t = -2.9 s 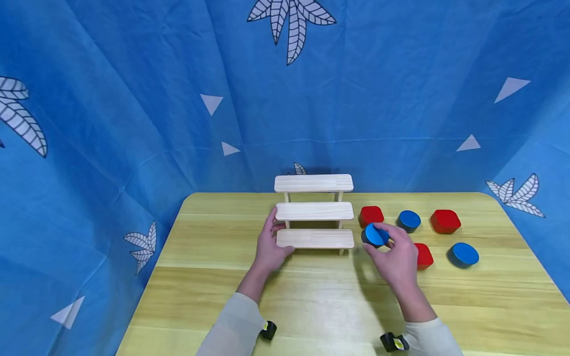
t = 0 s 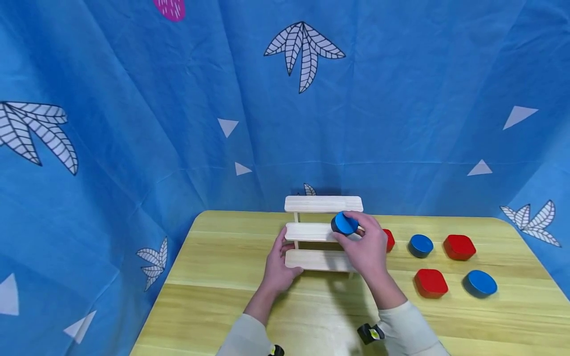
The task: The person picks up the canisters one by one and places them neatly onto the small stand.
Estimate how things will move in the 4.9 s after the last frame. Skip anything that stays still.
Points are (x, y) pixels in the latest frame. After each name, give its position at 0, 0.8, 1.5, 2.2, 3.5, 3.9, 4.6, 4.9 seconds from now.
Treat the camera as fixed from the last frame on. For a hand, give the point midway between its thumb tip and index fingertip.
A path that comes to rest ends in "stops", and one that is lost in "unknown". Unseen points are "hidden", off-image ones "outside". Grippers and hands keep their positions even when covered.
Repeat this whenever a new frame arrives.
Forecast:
round blue canister: (345, 224) (336, 216) (327, 210) (320, 207) (308, 201) (305, 200) stops
right hand: (340, 222) (332, 214) (323, 208) (315, 206) (303, 200) (301, 198) stops

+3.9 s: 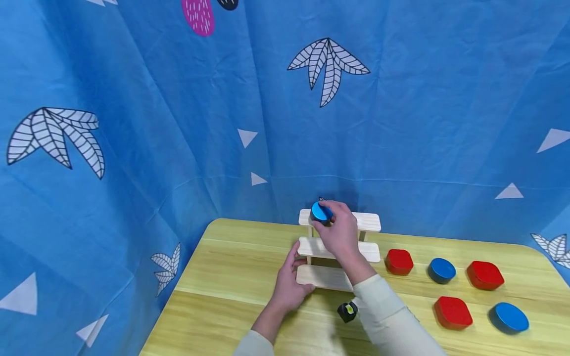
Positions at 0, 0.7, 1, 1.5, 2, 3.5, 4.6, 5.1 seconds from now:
right hand: (316, 211) (315, 210) (315, 210) (316, 210) (323, 212) (350, 224) (374, 229) (383, 234)

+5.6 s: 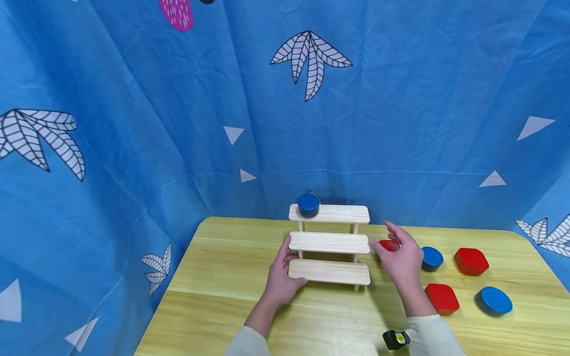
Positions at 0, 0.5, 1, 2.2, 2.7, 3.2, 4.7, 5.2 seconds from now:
square red canister: (388, 248) (388, 248) (388, 248) (388, 252) (387, 252) (387, 252) (390, 240) (390, 236)
right hand: (380, 230) (385, 233) (386, 237) (386, 244) (385, 248) (385, 250) (387, 236) (387, 232)

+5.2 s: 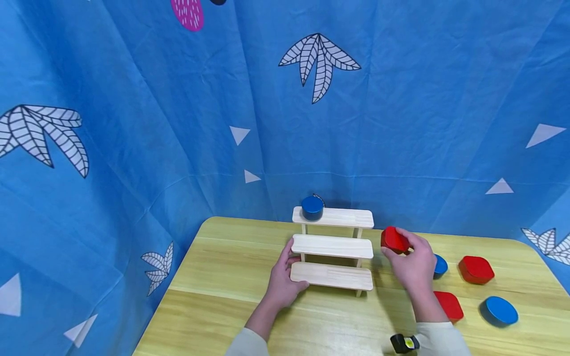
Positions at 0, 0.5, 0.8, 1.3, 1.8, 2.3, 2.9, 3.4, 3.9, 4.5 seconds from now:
square red canister: (395, 240) (392, 234) (391, 230) (388, 226) (384, 221) (373, 216) (362, 214) (356, 213) stops
right hand: (391, 237) (390, 229) (389, 226) (387, 222) (381, 218) (370, 214) (358, 212) stops

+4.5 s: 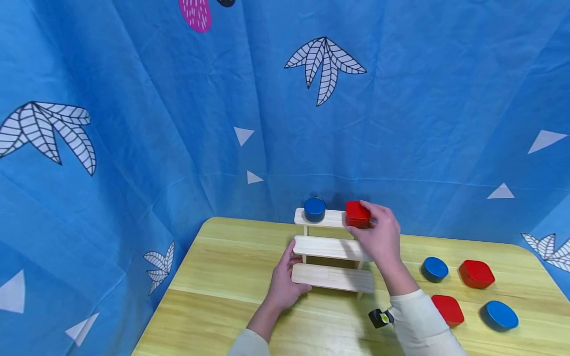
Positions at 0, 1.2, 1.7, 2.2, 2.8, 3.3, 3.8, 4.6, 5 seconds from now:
right hand: (357, 214) (389, 242) (405, 254) (419, 269) (433, 282) (438, 293) (439, 300) (440, 305) (439, 306)

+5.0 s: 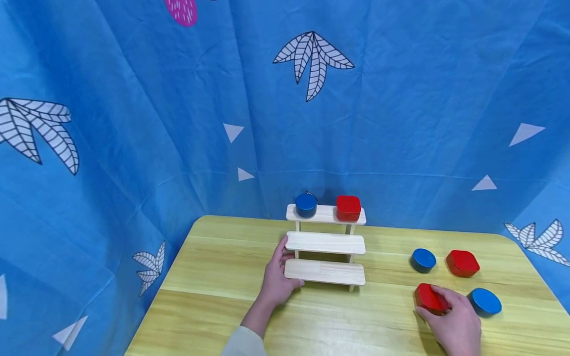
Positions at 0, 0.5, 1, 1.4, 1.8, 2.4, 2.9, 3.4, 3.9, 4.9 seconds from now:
square red canister: (431, 299) (429, 296) (420, 287) (412, 281) (403, 274) (381, 262) (370, 259) (354, 255) (342, 251) (322, 243)
right hand: (427, 296) (426, 292) (418, 283) (408, 278) (399, 270) (379, 259) (368, 256) (354, 252) (342, 249) (322, 243)

